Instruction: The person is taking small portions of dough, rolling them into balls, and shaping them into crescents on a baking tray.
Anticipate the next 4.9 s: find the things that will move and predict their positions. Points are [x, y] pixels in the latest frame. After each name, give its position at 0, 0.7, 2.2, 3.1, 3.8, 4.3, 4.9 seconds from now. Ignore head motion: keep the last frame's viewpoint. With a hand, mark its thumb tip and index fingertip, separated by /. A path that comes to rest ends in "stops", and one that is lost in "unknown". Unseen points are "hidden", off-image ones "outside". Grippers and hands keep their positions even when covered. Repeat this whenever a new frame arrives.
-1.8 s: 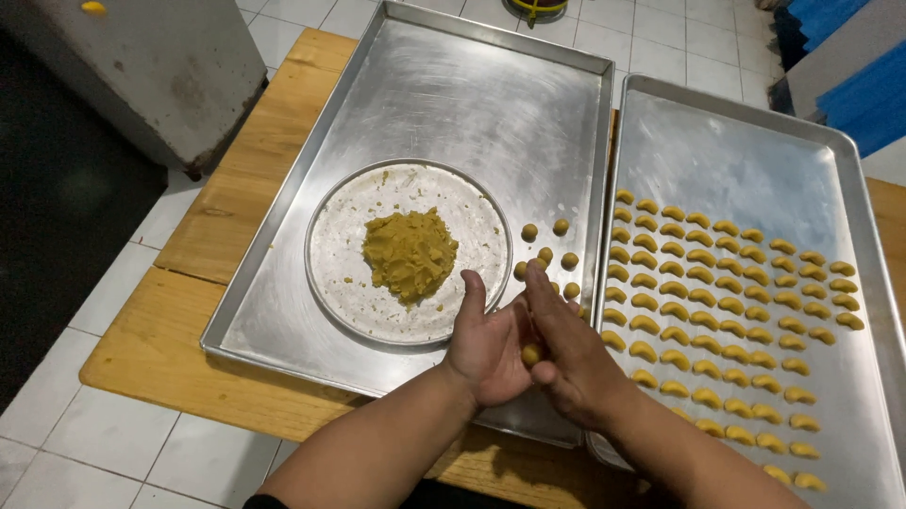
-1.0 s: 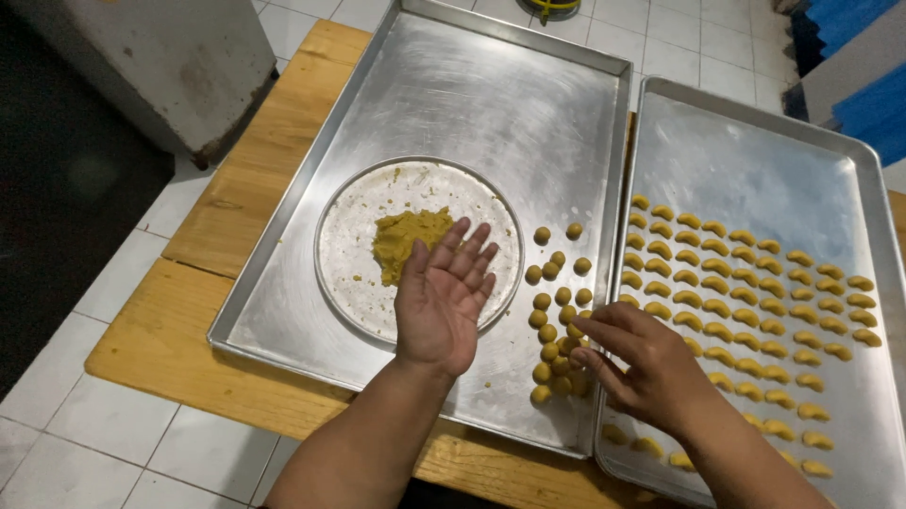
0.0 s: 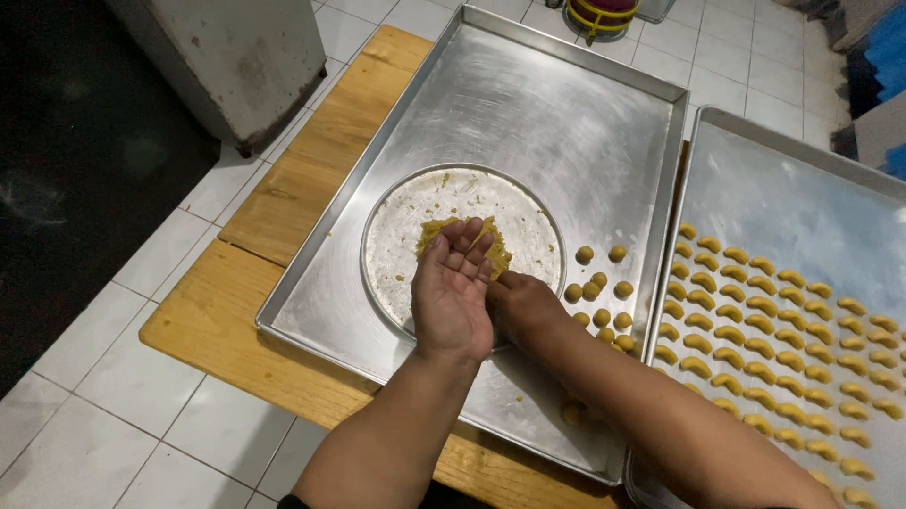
small yellow dough ball: hidden [554, 338] hidden hidden hidden [609, 345] hidden
left hand: [438, 241]/[459, 225] [556, 276]/[604, 291] [549, 345]/[637, 327] [546, 334]/[634, 327] [514, 282]/[582, 300] [407, 256]/[435, 220] [443, 254]/[467, 235]
right hand: [486, 305]/[492, 300] [562, 339]/[582, 333] [584, 395]/[639, 285] [579, 360]/[637, 272] [602, 401]/[583, 382] [578, 340]/[586, 315] [498, 292]/[504, 277]

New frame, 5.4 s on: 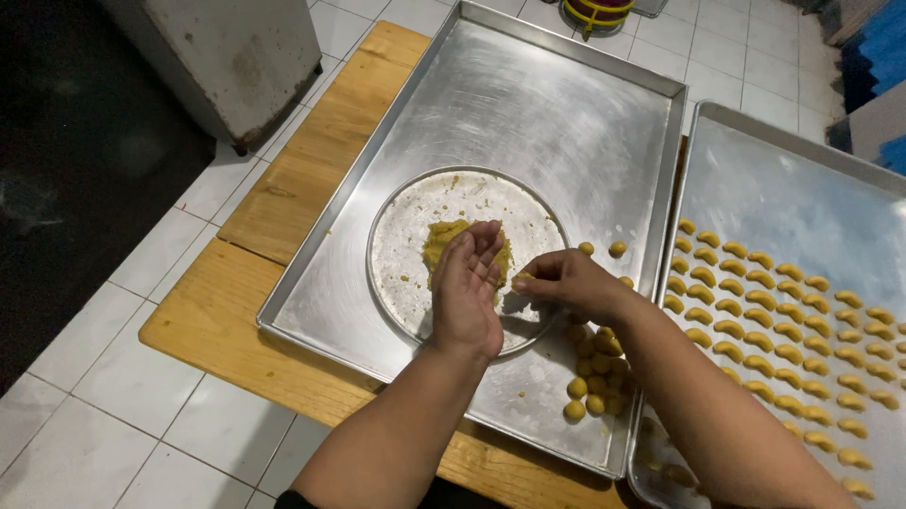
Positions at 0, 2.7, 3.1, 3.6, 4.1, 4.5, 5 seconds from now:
small yellow dough ball: [521, 279] hidden hidden hidden [630, 366] hidden hidden
left hand: [469, 242]/[487, 225] [538, 296]/[637, 324] [546, 293]/[620, 303] [529, 284]/[603, 295] [460, 248]/[536, 229] [383, 218]/[443, 186] [393, 201]/[444, 186]
right hand: [520, 289]/[517, 292] [547, 464]/[564, 354] [521, 455]/[537, 339] [591, 403]/[562, 368] [630, 366]/[633, 353] [597, 340]/[586, 314] [499, 282]/[496, 259]

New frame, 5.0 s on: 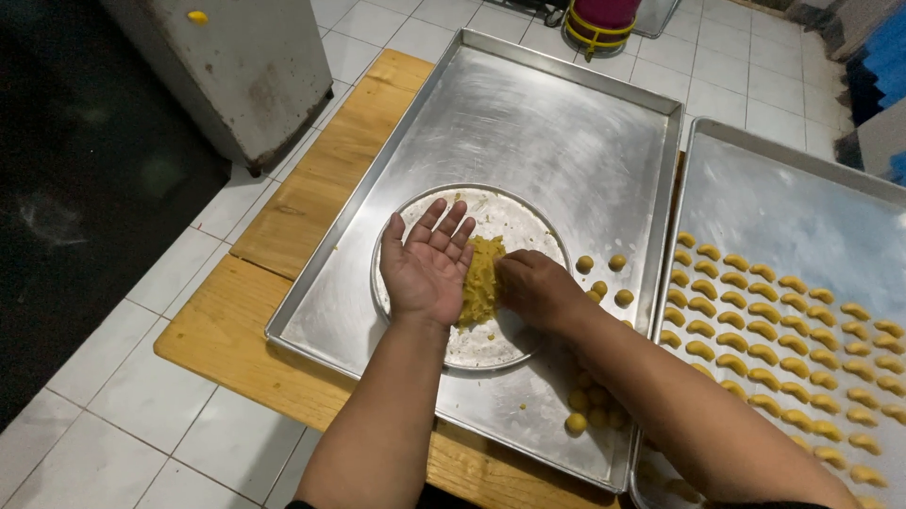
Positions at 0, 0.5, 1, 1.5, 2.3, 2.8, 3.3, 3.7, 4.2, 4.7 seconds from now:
small yellow dough ball: hidden hidden hidden hidden [570, 356] [545, 338] [520, 321] [500, 307] [533, 328] hidden
left hand: [393, 215]/[442, 201] [412, 218]/[456, 210] [449, 224]/[480, 218] [456, 228]/[487, 223] [539, 291]/[613, 313] [512, 272]/[602, 297] [519, 259]/[623, 288] [505, 257]/[525, 237] [469, 264]/[559, 251] [532, 325]/[613, 297]
right hand: [499, 294]/[495, 272] [507, 297]/[511, 292] [508, 305]/[519, 284] [518, 292]/[524, 292] [607, 332]/[598, 314] [554, 321]/[575, 243] [523, 357]/[567, 251] [576, 243]/[585, 255] [594, 260]/[593, 228] [562, 351]/[599, 258]

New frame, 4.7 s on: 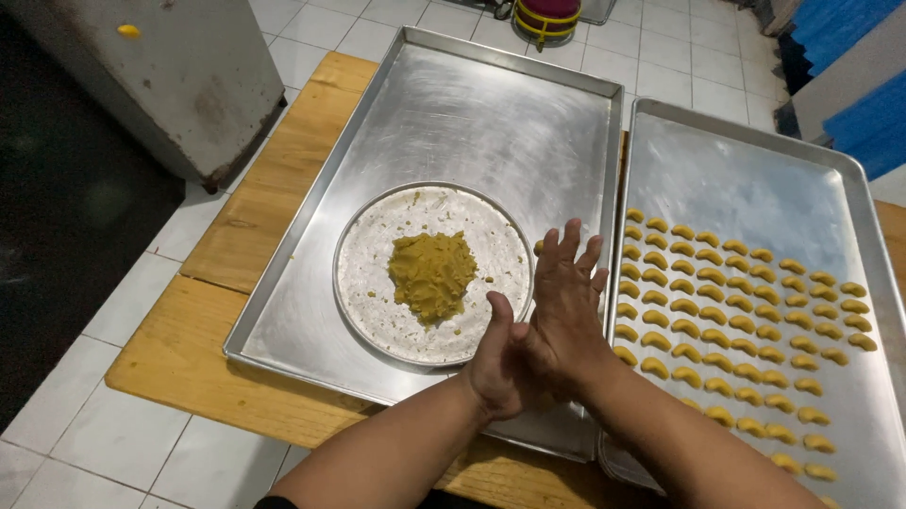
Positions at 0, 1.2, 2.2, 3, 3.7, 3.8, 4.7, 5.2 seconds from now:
left hand: [483, 312]/[560, 277] [551, 310]/[660, 331] [704, 343]/[801, 372] [670, 325]/[698, 350] [556, 284]/[592, 279] [544, 279]/[576, 271] [384, 228]/[404, 214] [405, 237]/[427, 223]
right hand: [514, 334]/[544, 241] [589, 426]/[618, 320] [739, 450]/[798, 345] [826, 450]/[807, 344] [697, 413]/[718, 357] [679, 411]/[697, 371] [469, 289]/[451, 228] [463, 270]/[466, 266]

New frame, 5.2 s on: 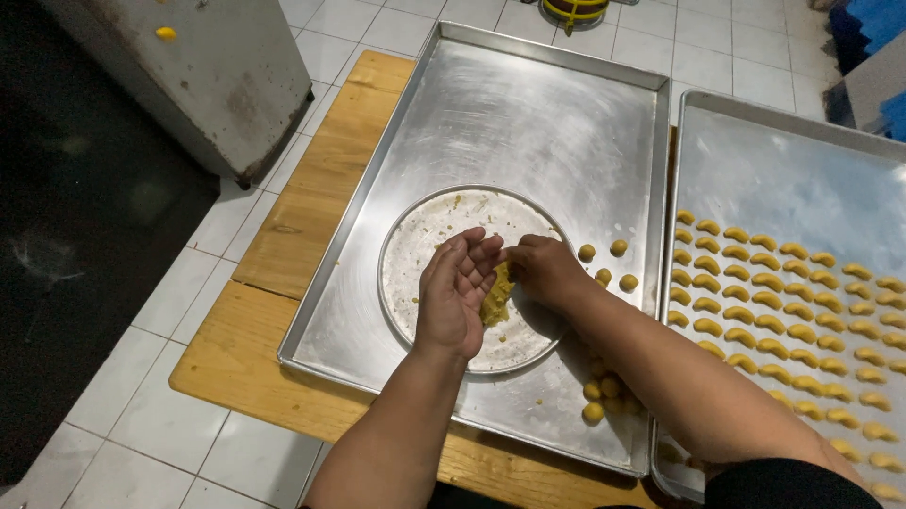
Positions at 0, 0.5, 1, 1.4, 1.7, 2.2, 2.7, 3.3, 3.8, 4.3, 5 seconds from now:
small yellow dough ball: hidden [530, 250] [542, 297] [545, 282] [546, 268] [525, 269] [545, 270] [546, 315] hidden hidden hidden
left hand: [459, 246]/[479, 231] [430, 240]/[450, 229] [534, 281]/[551, 277] [545, 294]/[556, 287] [511, 269]/[528, 270] [482, 244]/[504, 266] [516, 269]/[530, 266] [545, 286]/[567, 268] [565, 344]/[642, 310] [544, 392]/[591, 328] [577, 321]/[693, 328]
right hand: [506, 274]/[509, 269] [534, 253]/[523, 244] [545, 300]/[541, 280] [548, 304]/[536, 287] [538, 278]/[535, 260] [531, 270]/[529, 255] [542, 275]/[541, 265] [594, 275]/[574, 225] [597, 379]/[621, 267] [575, 448]/[595, 345] [602, 407]/[649, 295]

